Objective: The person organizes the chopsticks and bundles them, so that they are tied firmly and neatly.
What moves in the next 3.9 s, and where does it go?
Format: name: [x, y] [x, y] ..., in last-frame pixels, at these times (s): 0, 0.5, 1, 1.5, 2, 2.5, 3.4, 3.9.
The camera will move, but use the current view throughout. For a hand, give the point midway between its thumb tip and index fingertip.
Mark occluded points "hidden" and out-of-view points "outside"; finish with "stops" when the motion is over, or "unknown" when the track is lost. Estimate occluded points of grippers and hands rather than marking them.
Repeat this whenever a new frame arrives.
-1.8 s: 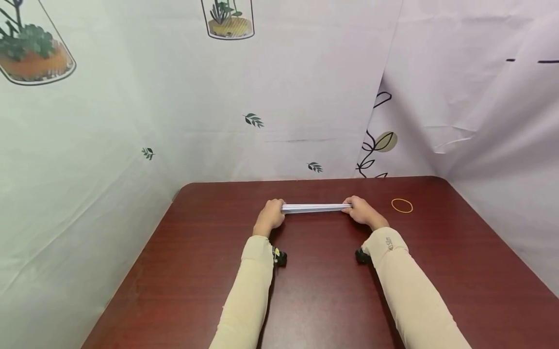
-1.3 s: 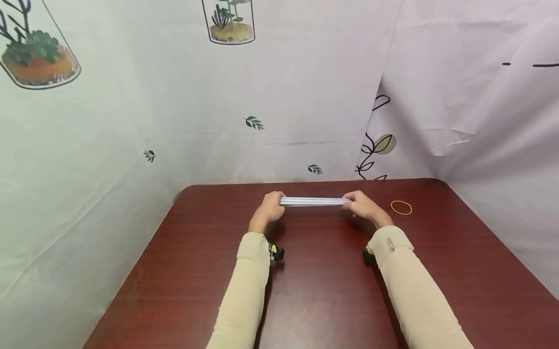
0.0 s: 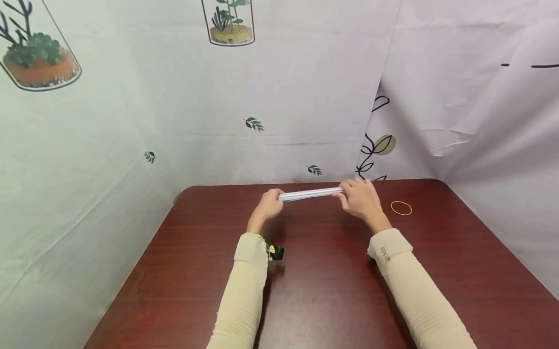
left hand: [279, 201] [278, 195] [280, 195] [284, 196] [287, 196] [296, 192] [294, 188] [300, 185]
right hand: [335, 192] [336, 181] [332, 181] [333, 186] stops

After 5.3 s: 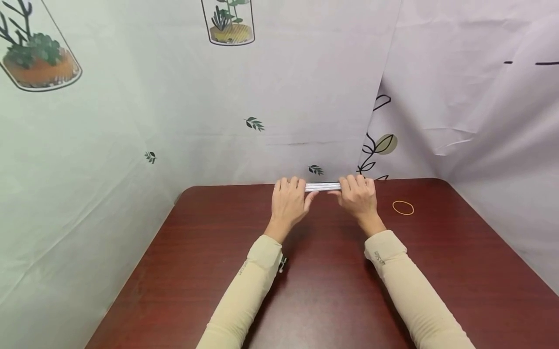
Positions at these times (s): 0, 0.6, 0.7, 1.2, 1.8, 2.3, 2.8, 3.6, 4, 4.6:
right hand: [335, 186] [336, 182] [335, 183] [333, 184] [335, 187] [336, 184] [337, 184] [368, 153] [361, 158] [360, 154]

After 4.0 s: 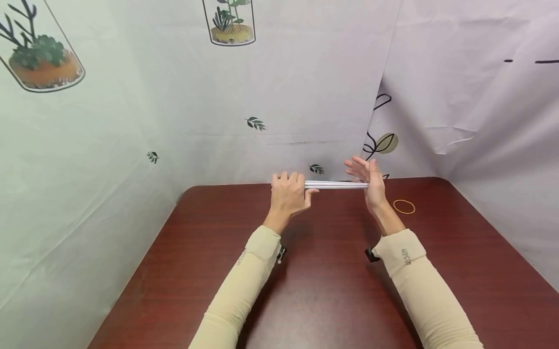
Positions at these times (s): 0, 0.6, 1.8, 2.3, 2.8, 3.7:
bundle of silver chopsticks: [322, 184] [324, 183] [321, 178] [320, 175] [318, 169] hidden
yellow rubber band: [404, 207] [404, 207] [404, 207] [403, 206] [398, 194] hidden
left hand: [304, 188] [304, 186] [301, 180] [300, 176] [298, 172] unknown
right hand: [361, 157] [360, 153] [383, 178] [415, 210] [402, 188] unknown

